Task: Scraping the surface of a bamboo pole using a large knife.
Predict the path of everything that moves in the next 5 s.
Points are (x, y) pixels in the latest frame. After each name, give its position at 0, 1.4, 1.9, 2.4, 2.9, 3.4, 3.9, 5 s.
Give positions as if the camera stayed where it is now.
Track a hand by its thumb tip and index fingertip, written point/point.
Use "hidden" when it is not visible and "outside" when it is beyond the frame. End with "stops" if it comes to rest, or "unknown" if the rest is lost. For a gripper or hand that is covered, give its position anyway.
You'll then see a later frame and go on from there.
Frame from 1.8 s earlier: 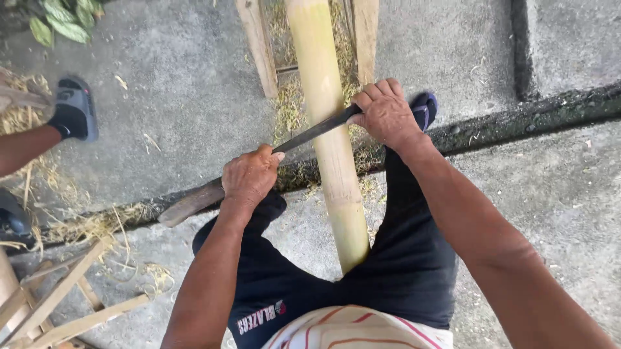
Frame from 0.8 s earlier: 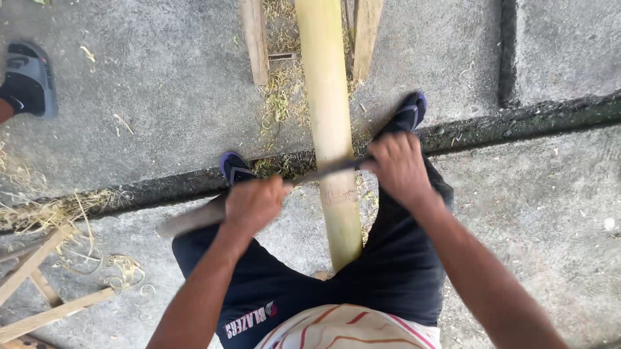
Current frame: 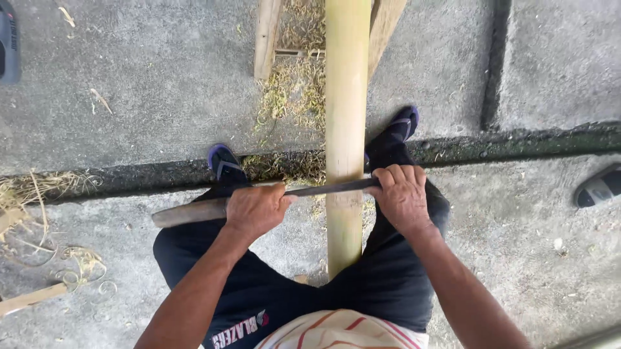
large knife with wooden handle: (289, 193) (296, 170) (308, 203) (309, 142) (310, 204) (311, 175) (313, 160) (320, 179)
left hand: (294, 198)/(275, 202) (297, 174)/(277, 182) (307, 208)/(289, 212) (309, 148)/(296, 156) (311, 210)/(296, 212) (312, 184)/(298, 190) (315, 167)/(300, 173) (323, 179)/(307, 187)
right hand: (367, 188)/(378, 170) (367, 168)/(376, 147) (369, 203)/(381, 183) (368, 127)/(377, 106) (368, 204)/(376, 184) (366, 175)/(374, 153) (370, 154)/(379, 131) (382, 163)/(390, 133)

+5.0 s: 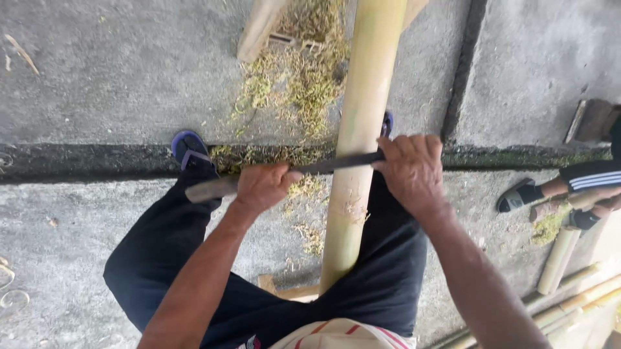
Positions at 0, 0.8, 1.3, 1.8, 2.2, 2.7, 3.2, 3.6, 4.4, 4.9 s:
large knife with wooden handle: (303, 170) (303, 152) (299, 196) (295, 204) (298, 98) (296, 141) (285, 200) (285, 181) (287, 191) (284, 179)
left hand: (302, 170)/(280, 177) (299, 158)/(282, 167) (292, 198)/(273, 204) (292, 207)/(269, 212) (297, 102)/(273, 106) (283, 149)/(256, 158) (278, 208)/(254, 212) (279, 187)/(249, 190) (279, 195)/(251, 198) (273, 185)/(245, 190)
right hand: (373, 159)/(384, 132) (371, 144)/(379, 117) (364, 192)/(373, 168) (364, 212)/(376, 187) (374, 97)/(387, 73) (363, 141)/(375, 116) (350, 197)/(358, 174) (345, 169)/(351, 149) (343, 182)/(350, 156) (335, 173)/(343, 148)

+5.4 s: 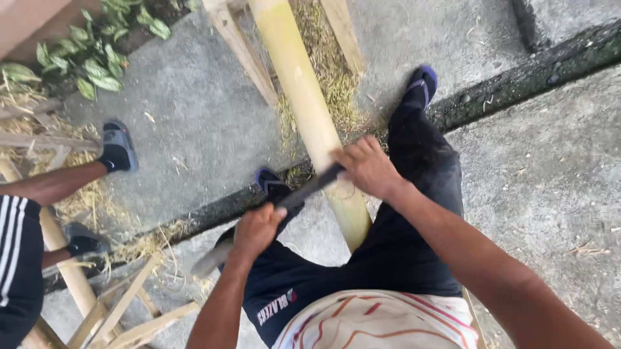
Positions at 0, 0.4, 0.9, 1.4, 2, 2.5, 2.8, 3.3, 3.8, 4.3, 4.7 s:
large knife with wooden handle: (287, 203) (276, 176) (287, 187) (284, 184) (288, 184) (267, 166) (290, 195) (289, 178) (302, 192) (308, 192) (305, 179)
left hand: (283, 211)/(271, 217) (271, 183)/(261, 187) (283, 193)/(271, 202) (284, 189)/(272, 196) (289, 189)/(276, 197) (267, 172)/(254, 181) (287, 195)/(274, 204) (292, 185)/(279, 193) (298, 194)/(287, 201) (304, 194)/(293, 199) (303, 184)/(298, 191)
right hand: (343, 175)/(334, 152) (332, 141)/(330, 113) (340, 157)/(343, 132) (341, 157)/(343, 135) (343, 159)/(345, 138) (324, 131)/(326, 108) (347, 160)/(349, 135) (346, 156)/(345, 134) (355, 162)/(359, 140) (369, 166)/(372, 141) (365, 159)/(367, 127)

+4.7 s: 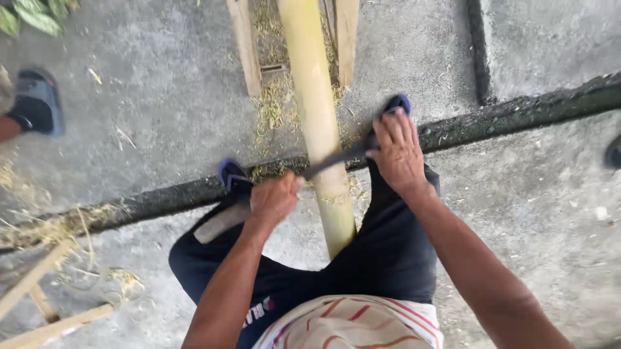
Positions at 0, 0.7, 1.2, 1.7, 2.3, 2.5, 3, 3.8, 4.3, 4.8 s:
large knife with wooden handle: (305, 175) (208, 163) (237, 162) (247, 170) (258, 172) (252, 170) (178, 147) (333, 212) (317, 210) (325, 212)
pale yellow-green bamboo pole: (315, 102) (315, 102) (323, 109) (318, 107) (322, 104) (324, 107) (327, 95) (324, 85) stops
left hand: (302, 180)/(292, 187) (225, 187)/(237, 198) (252, 176)/(254, 184) (259, 181)/(260, 186) (268, 179)/(269, 186) (264, 177)/(265, 183) (209, 182)/(217, 191) (97, 331)/(101, 306) (114, 217)/(109, 216) unknown
right hand: (367, 164)/(375, 134) (321, 176)/(351, 148) (326, 181)/(331, 162) (331, 176)/(318, 165) (316, 177)/(350, 143) (318, 179)/(344, 145) (331, 201)/(356, 167) (362, 165)/(345, 176) (344, 162)/(329, 174) (356, 173)/(339, 183)

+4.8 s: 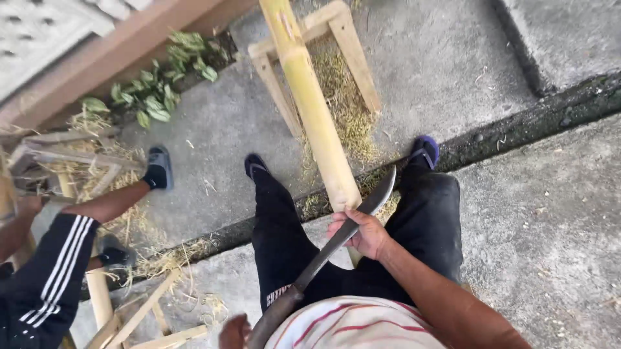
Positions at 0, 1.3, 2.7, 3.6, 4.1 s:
large knife with wooden handle: (325, 254) (270, 197) (288, 208) (279, 194) (259, 117)
right hand: (349, 214)/(336, 225) (315, 168)/(318, 148) (332, 185)/(347, 166) (316, 169)/(335, 150) (290, 94)/(306, 75)

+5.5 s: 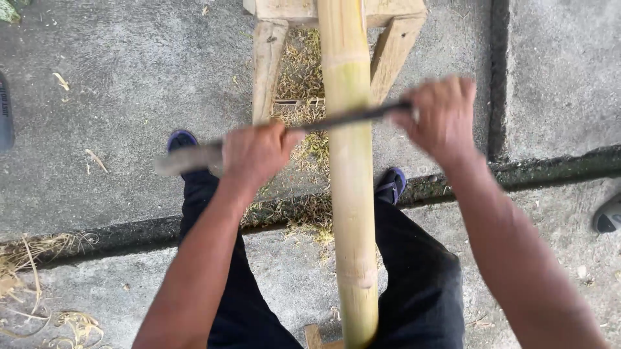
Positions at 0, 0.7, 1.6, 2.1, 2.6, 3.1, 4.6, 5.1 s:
large knife with wooden handle: (307, 128) (313, 152) (305, 141) (312, 206) (302, 90) (305, 235) (312, 252) (306, 196)
left hand: (304, 135)/(277, 148) (305, 158)/(276, 171) (302, 146)/(273, 162) (313, 210)/(285, 221) (300, 106)/(269, 118) (299, 230)/(273, 237) (309, 250)/(285, 257) (303, 203)/(279, 211)
right hand: (386, 120)/(407, 105) (388, 148)/(409, 129) (383, 132)/(399, 118) (384, 196)/(405, 178) (382, 93)/(404, 72) (373, 232)/(391, 206) (380, 240)/(394, 220) (374, 190)/(394, 171)

